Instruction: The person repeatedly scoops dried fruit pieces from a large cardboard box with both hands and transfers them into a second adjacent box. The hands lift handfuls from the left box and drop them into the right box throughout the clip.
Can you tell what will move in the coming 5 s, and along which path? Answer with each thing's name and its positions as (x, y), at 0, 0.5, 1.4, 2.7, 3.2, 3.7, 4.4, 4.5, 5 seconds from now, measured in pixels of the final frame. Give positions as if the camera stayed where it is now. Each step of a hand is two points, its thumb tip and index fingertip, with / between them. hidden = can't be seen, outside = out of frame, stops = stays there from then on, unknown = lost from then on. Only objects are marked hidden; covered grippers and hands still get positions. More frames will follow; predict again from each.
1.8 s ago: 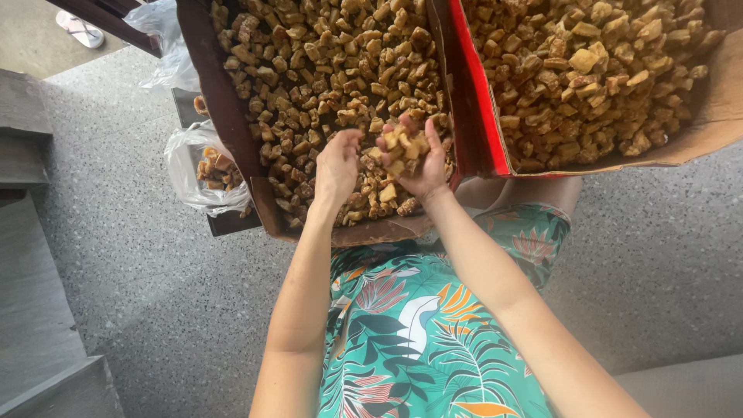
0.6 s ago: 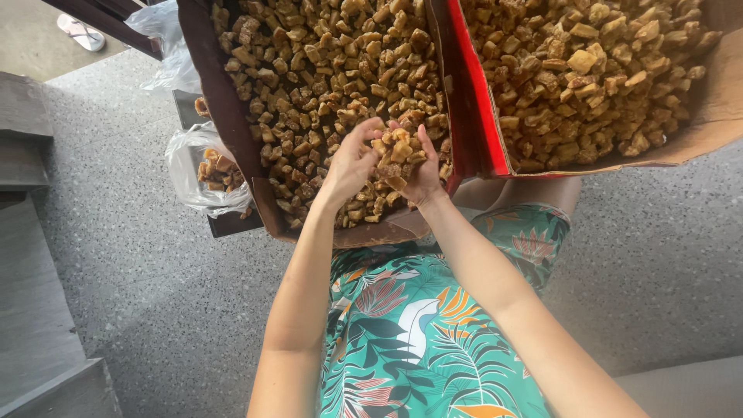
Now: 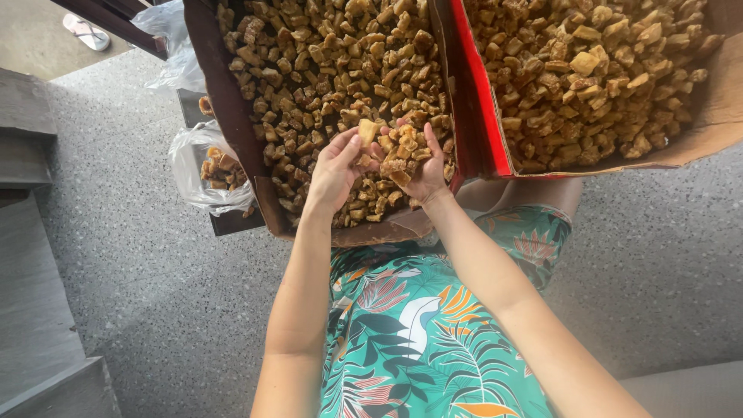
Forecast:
handful of dried fruit pieces: hidden hidden hidden (335, 174) (375, 155) (402, 164) (392, 165) stops
left hand: (358, 137)/(366, 128) (343, 159)/(343, 144) (333, 170)/(318, 153) (322, 161)/(329, 148) (364, 148)/(366, 137) (392, 139)/(391, 130) (355, 141)/(344, 113) (359, 156)/(350, 141) (358, 156)/(356, 147)
right hand: (430, 125)/(402, 123) (427, 127)/(403, 124) outside (385, 171)/(381, 165) (426, 131)/(389, 130) stops

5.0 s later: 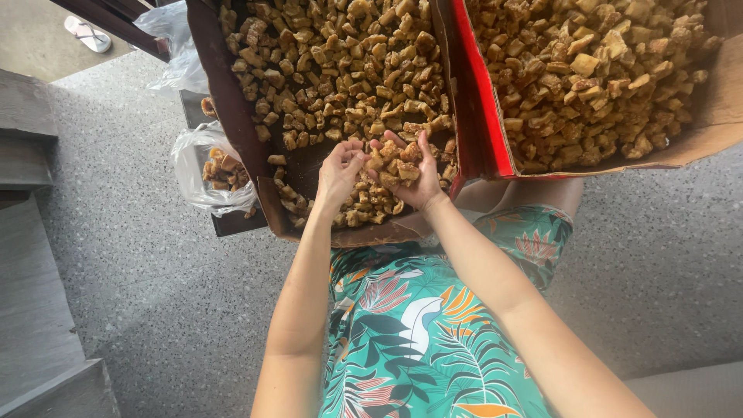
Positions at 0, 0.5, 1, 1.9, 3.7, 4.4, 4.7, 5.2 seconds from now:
handful of dried fruit pieces: (396, 163) (416, 147) (411, 152) (410, 159) hidden hidden hidden hidden
left hand: (360, 153)/(358, 144) (345, 154)/(341, 132) (373, 175)/(375, 147) (395, 147)/(399, 142) (344, 189)/(341, 177) (370, 155)/(360, 123) (370, 184)/(360, 160) (346, 159)/(340, 144)
right hand: (428, 131)/(388, 133) (451, 122)/(421, 115) (443, 128)/(415, 125) (435, 125)/(397, 124) outside (385, 156)/(371, 126) (386, 192)/(377, 161) (418, 141)/(400, 129)

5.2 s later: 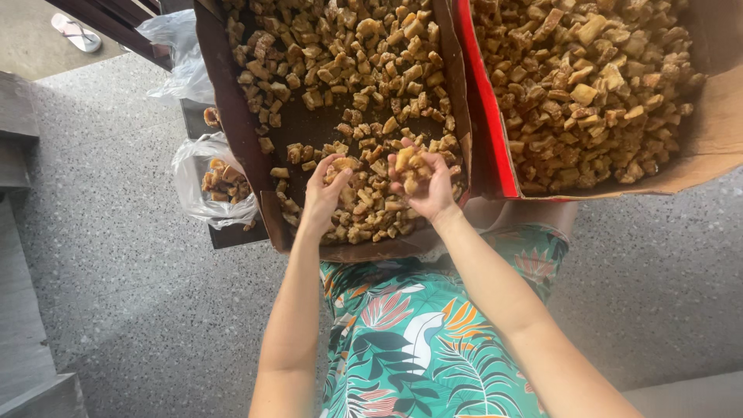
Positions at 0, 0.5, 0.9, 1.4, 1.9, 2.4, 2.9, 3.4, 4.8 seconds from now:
handful of dried fruit pieces: (411, 168) (391, 174) (387, 175) (383, 182) (372, 192) (375, 189) (395, 180) (386, 179) (396, 180)
left hand: (349, 170)/(343, 155) (362, 170)/(352, 159) (362, 177)/(358, 160) (363, 167)/(370, 165) (364, 175)/(361, 172) (352, 171)/(364, 172) (385, 171)/(380, 152) (353, 170)/(363, 161) (375, 152)/(374, 135)
right hand: (420, 154)/(403, 142) (406, 152)/(384, 144) (414, 148)/(389, 139) (406, 150)/(377, 154) (381, 172)/(373, 169) (393, 163)/(377, 166) (418, 147)/(385, 150) stops

